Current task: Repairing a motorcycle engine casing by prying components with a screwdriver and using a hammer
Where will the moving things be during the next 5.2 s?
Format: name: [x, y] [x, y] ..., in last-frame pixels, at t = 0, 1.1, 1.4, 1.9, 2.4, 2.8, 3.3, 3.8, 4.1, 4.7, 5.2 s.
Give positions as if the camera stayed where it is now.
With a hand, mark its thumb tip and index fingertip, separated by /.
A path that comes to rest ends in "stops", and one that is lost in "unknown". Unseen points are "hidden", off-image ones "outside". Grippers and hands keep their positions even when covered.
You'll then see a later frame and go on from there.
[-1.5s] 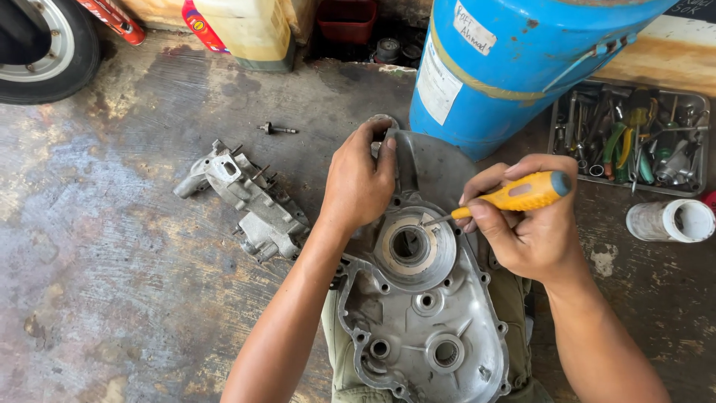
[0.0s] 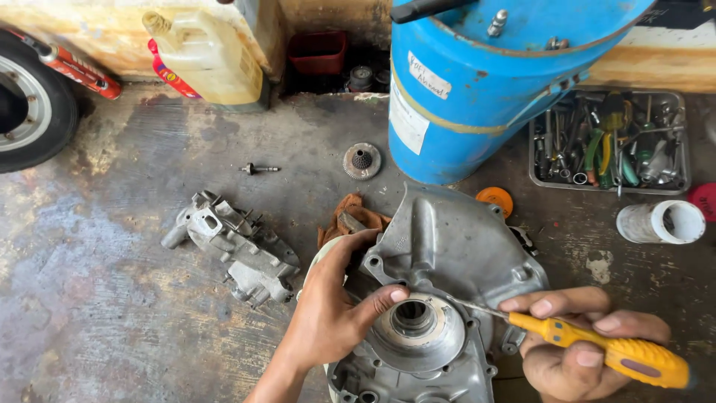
grey metal engine casing: [436, 313] [512, 323] [513, 322] [520, 315] [514, 315] [513, 314] [498, 314] [497, 313] [496, 312] stops
yellow-handled screwdriver: [582, 340] outside outside outside outside outside outside outside outside outside outside
left hand: [408, 295]/[379, 236] [533, 389]/[526, 300] [525, 379]/[524, 294] [523, 351]/[516, 281] [522, 350]/[524, 276] [524, 347]/[518, 266] [513, 319]/[504, 249] [510, 313]/[504, 248] [508, 311]/[501, 243] [501, 298]/[494, 235] [499, 293]/[489, 229]
right hand: [589, 349]/[608, 322] outside outside outside outside outside outside outside outside outside outside

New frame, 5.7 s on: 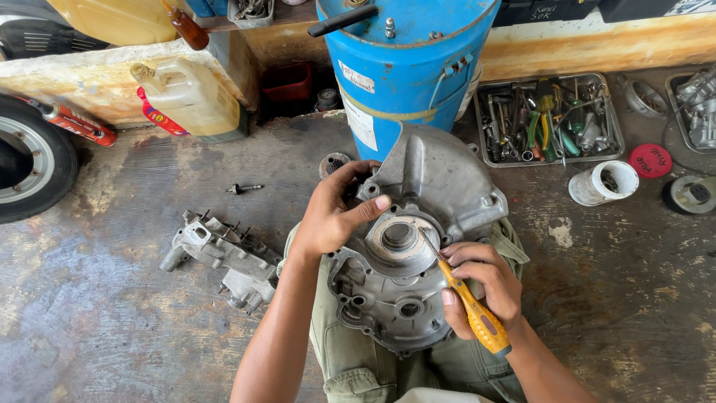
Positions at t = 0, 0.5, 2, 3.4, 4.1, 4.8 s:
grey metal engine casing: [409, 238] [406, 242] [379, 255] stops
yellow-handled screwdriver: [464, 296] [472, 278] [554, 192] hidden hidden [541, 219]
left hand: [385, 204]/[380, 170] [382, 186]/[376, 159] [501, 202]/[505, 178] [541, 211]/[540, 191] [534, 203]/[532, 180] [538, 202]/[536, 178]
right hand: [445, 288]/[456, 275] [454, 268]/[461, 254] [519, 189]/[530, 191] [514, 191]/[522, 189] [486, 188]/[491, 174] [546, 169]/[559, 168]

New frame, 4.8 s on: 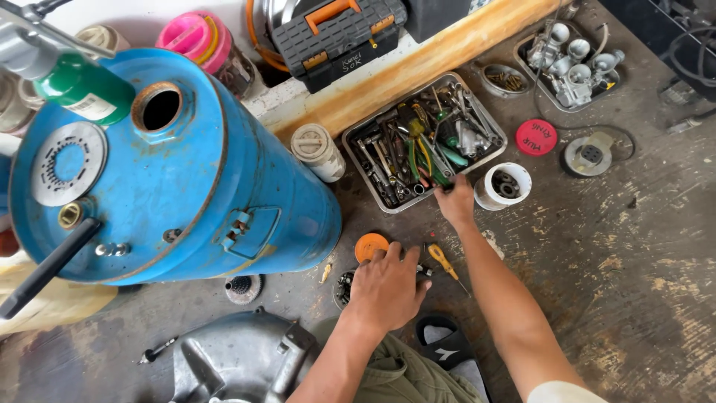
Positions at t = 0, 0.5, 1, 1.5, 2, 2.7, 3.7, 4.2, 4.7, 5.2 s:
green-handled screwdriver: [441, 174] [458, 228] [439, 357] outside outside outside outside stops
left hand: [423, 282]/[411, 250] [430, 295]/[426, 240] [450, 289]/[440, 275] [423, 343]/[415, 321] [416, 352]/[405, 324] [398, 351]/[401, 313] [399, 347]/[399, 308] stops
right hand: [440, 186]/[452, 180] [465, 237]/[479, 234] [482, 336]/[493, 287] [445, 378]/[456, 334] [430, 381]/[442, 346] [419, 379]/[429, 340] [416, 371]/[426, 335] [412, 371]/[422, 336] stops

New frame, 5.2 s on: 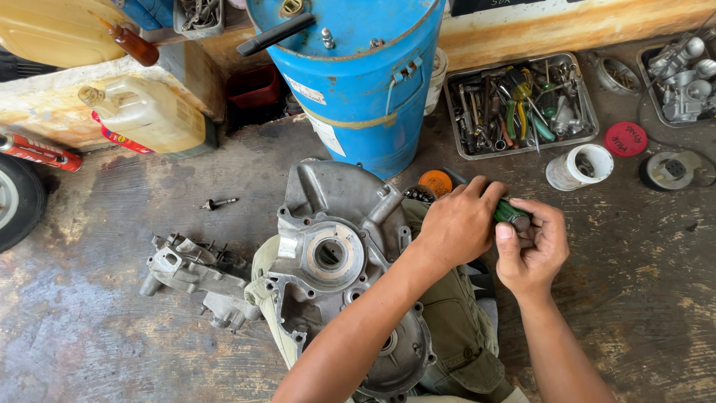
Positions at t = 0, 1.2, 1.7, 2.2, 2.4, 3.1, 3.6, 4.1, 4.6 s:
green-handled screwdriver: [505, 210] [501, 211] [501, 210] [500, 209] [497, 208] [508, 186] [495, 191] [497, 182] [516, 182]
left hand: [486, 220]/[497, 189] [487, 221]/[495, 188] [487, 220]/[494, 187] [482, 218]/[490, 189] [477, 217]/[482, 195] [435, 182]/[447, 158] [441, 178]/[447, 161] [447, 173]/[452, 158] [447, 179]/[447, 161]
right hand: [506, 223]/[519, 205] [502, 222]/[515, 204] [502, 221]/[514, 203] [496, 222]/[510, 200] [494, 213]/[511, 188] [502, 227]/[507, 210] [509, 216]/[507, 206] [501, 211]/[502, 201] [484, 216]/[483, 207]

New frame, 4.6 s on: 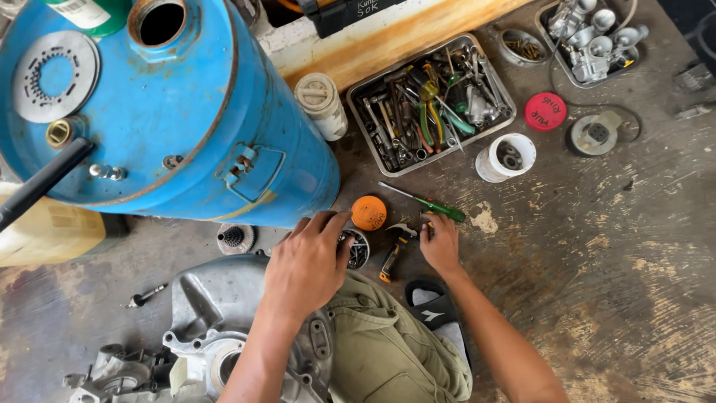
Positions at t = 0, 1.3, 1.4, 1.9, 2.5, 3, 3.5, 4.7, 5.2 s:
yellow and green pliers: [431, 116] [431, 116] [431, 116] [431, 116] [435, 114] [434, 77] stops
left hand: [348, 239]/[345, 214] [344, 235]/[339, 210] [343, 235]/[339, 209] [349, 230]/[347, 202] [362, 220]/[361, 172] [371, 157]/[370, 127] stops
right hand: [425, 227]/[422, 217] [406, 204]/[398, 181] [405, 205]/[399, 181] [412, 153]/[379, 136] [407, 156]/[410, 138] [393, 170]/[394, 158] [404, 162]/[424, 148] [414, 139]/[447, 119] [402, 157]/[418, 133]

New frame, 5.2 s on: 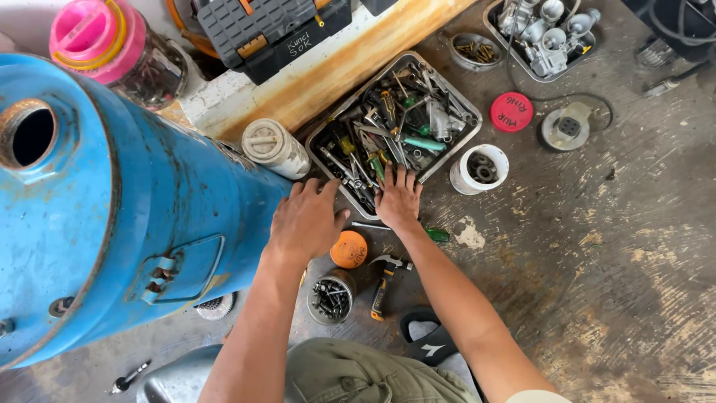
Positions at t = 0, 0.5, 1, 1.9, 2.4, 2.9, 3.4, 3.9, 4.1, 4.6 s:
left hand: [341, 214]/[334, 183] [342, 214]/[334, 185] [343, 213]/[335, 183] [338, 217]/[331, 190] [336, 219]/[328, 190] [336, 219]/[328, 190] [336, 220]/[328, 190] [337, 219]/[329, 189] [337, 218]/[329, 187] [312, 251]/[303, 215]
right hand: [379, 190]/[389, 162] [383, 169]/[402, 156] [377, 171]/[393, 166] [422, 163]/[422, 162] [424, 165]/[423, 159] [419, 163]/[434, 151] [415, 177]/[435, 169] [418, 179]/[428, 170] [410, 181]/[421, 178] [311, 333]/[305, 297]

